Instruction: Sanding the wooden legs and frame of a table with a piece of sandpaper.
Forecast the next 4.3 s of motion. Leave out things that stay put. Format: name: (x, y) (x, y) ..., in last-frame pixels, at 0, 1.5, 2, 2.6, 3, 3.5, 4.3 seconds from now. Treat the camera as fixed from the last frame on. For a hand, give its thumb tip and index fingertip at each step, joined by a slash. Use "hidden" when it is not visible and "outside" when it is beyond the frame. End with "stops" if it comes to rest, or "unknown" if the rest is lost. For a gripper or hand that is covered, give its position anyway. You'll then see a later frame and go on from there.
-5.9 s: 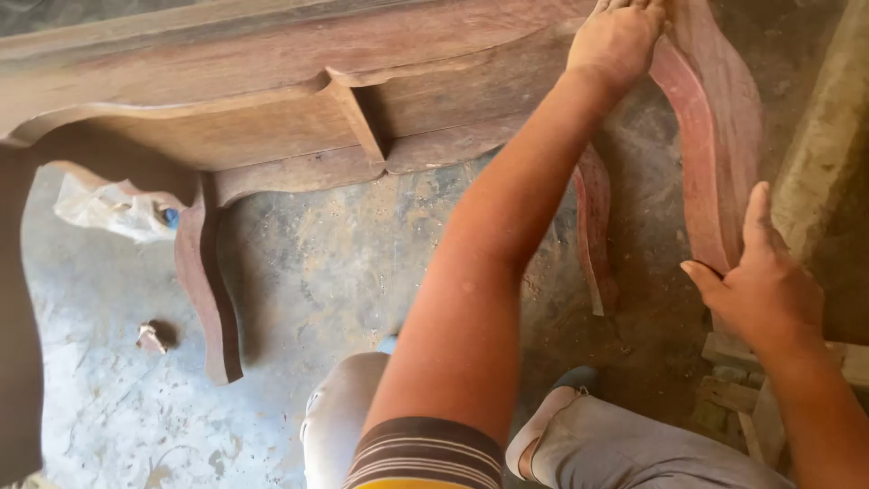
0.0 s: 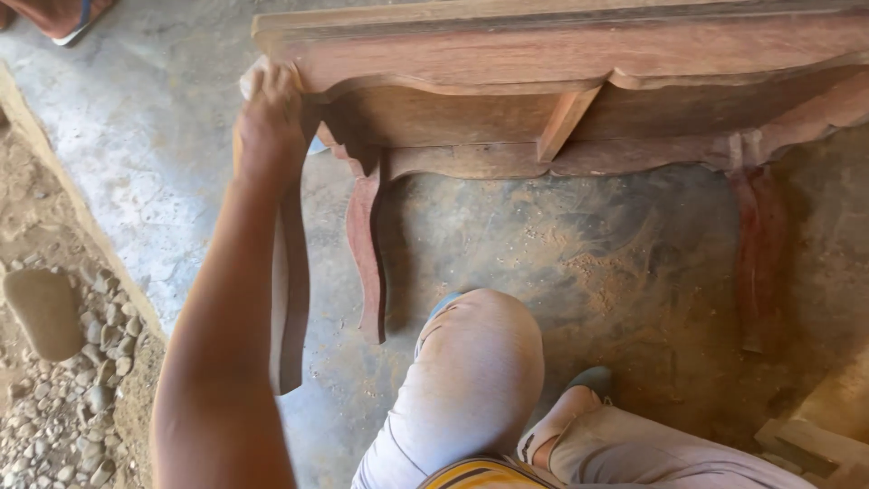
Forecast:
folded piece of sandpaper: (255, 79) (281, 311) (300, 303) (289, 235) (252, 359) (287, 249) (322, 139)
left hand: (293, 95)/(295, 75) (296, 350)/(303, 312) (314, 336)/(311, 303) (302, 273)/(306, 228) (215, 383)/(281, 352) (311, 194)/(331, 183) (318, 232)/(363, 233)

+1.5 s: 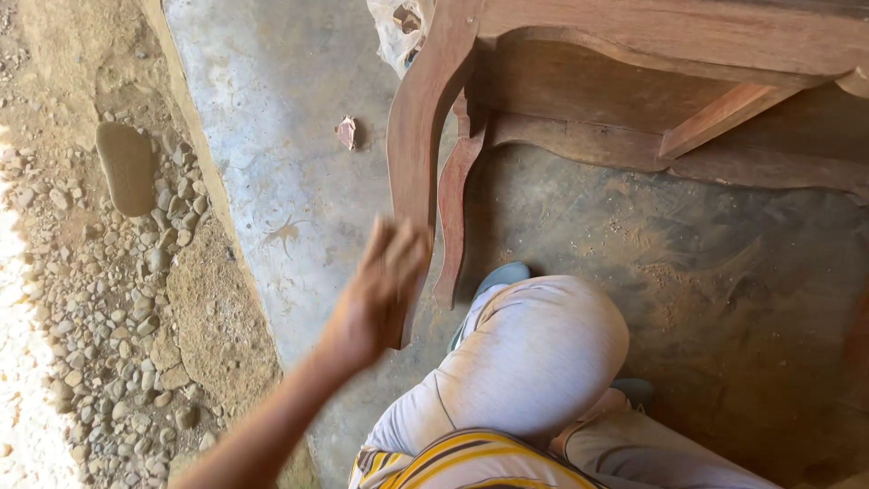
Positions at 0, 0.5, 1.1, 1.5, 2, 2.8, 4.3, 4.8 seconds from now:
folded piece of sandpaper: (405, 231) (424, 228) (425, 156) (404, 265) (436, 166) (467, 67) (452, 170) (425, 261)
left hand: (407, 275)/(429, 237) (428, 266)/(437, 230) (425, 200)/(444, 153) (371, 279)/(425, 267) (454, 119)/(466, 116) (439, 164)/(471, 179) (450, 153)/(483, 168) (462, 144)/(480, 164)

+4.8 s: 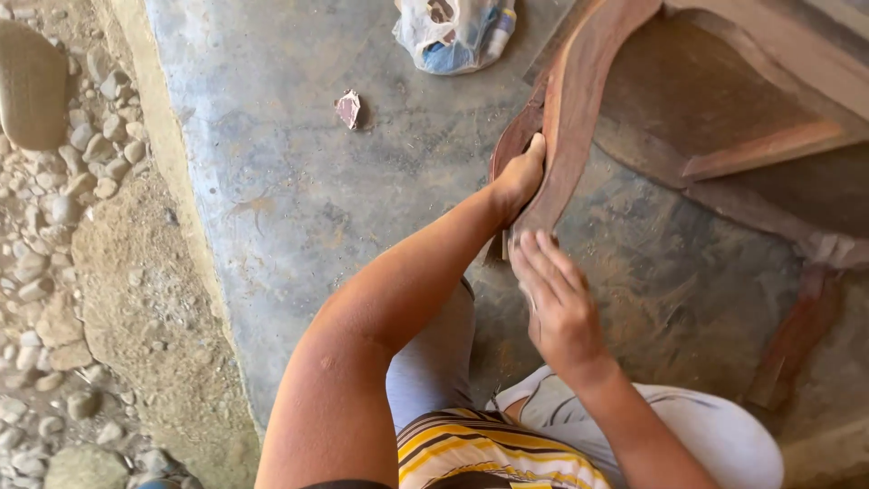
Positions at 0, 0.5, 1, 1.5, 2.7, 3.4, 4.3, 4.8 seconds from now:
folded piece of sandpaper: (523, 247) (553, 176) (535, 221) (544, 211) (574, 254) (573, 246) (612, 115) (628, 81)
left hand: (547, 130)/(541, 154) (560, 121)/(563, 154) (538, 125)/(546, 151) (563, 122)/(556, 151) (581, 139)/(560, 156) (579, 143)/(557, 150) (561, 141)/(557, 160) (564, 147)/(560, 171)
right hand: (527, 263)/(520, 232) (549, 203)/(545, 181) (533, 242)/(523, 216) (553, 216)/(548, 194) (569, 284)/(574, 245) (572, 267)/(574, 230) (613, 123)/(608, 96) (660, 48)/(633, 48)

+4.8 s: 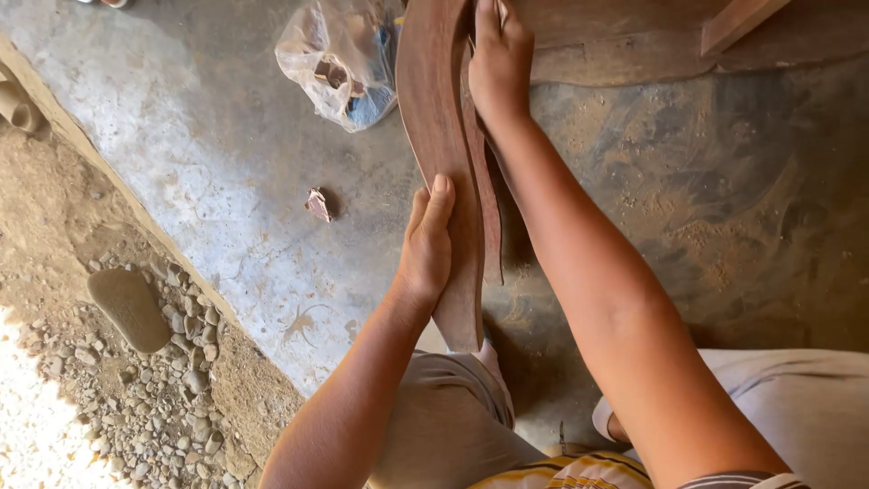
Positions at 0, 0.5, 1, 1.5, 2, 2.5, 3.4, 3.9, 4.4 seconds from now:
folded piece of sandpaper: (469, 71) (471, 19) (469, 142) (458, 61) (492, 147) (484, 222) (504, 262) (523, 255) hidden
left hand: (439, 186)/(463, 196) (438, 176)/(462, 188) (448, 162)/(460, 179) (438, 171)/(460, 184) (455, 170)/(465, 185) outside unknown
right hand: (485, 9)/(465, 19) (468, 43)/(464, 7) (474, 153)/(458, 108) (469, 92)/(451, 55) (501, 168)/(478, 145) (484, 255)/(485, 207) (503, 297)/(485, 275) (521, 292)/(504, 247) (542, 379)/(522, 340)

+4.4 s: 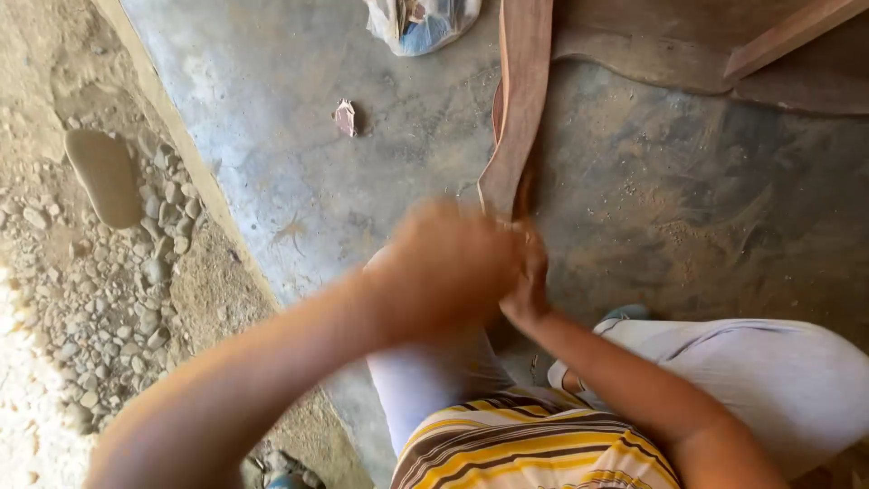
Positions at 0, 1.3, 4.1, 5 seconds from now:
folded piece of sandpaper: hidden hidden (571, 340) (534, 77)
left hand: (501, 281)/(493, 272) (507, 42)/(497, 48) outside (411, 419)/(424, 411)
right hand: (512, 230)/(504, 201) (511, 156)/(524, 118) (586, 353)/(572, 319) (526, 101)/(528, 61)

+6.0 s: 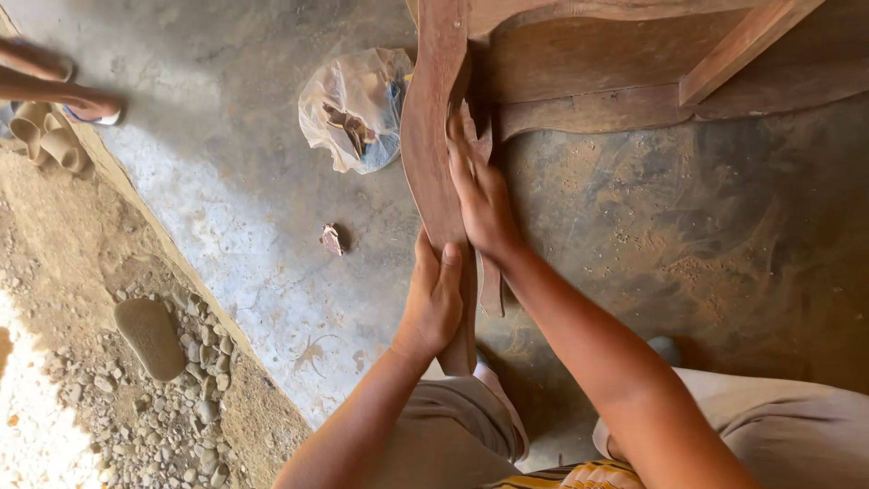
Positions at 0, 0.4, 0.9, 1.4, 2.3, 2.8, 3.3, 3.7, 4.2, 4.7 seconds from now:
folded piece of sandpaper: (452, 120) (458, 64) (489, 15) (474, 36) (476, 81) (472, 94) (456, 104) (443, 144) (435, 176) (445, 228)
left hand: (454, 237)/(434, 209) (455, 243)/(427, 211) (452, 256)/(424, 217) (455, 257)/(427, 218) (453, 257)/(425, 217) (455, 262)/(419, 224) (455, 255)/(421, 218) (444, 223)/(411, 189) (391, 111)/(374, 93) (404, 171)/(387, 149)
right hand: (456, 159)/(452, 124) (456, 104)/(453, 72) (482, 48)/(482, 8) (481, 77)/(477, 39) (488, 103)/(483, 87) (474, 87)/(461, 48) (480, 127)/(461, 94) (454, 180)/(441, 134) (438, 192)/(430, 149) (456, 257)/(442, 216)

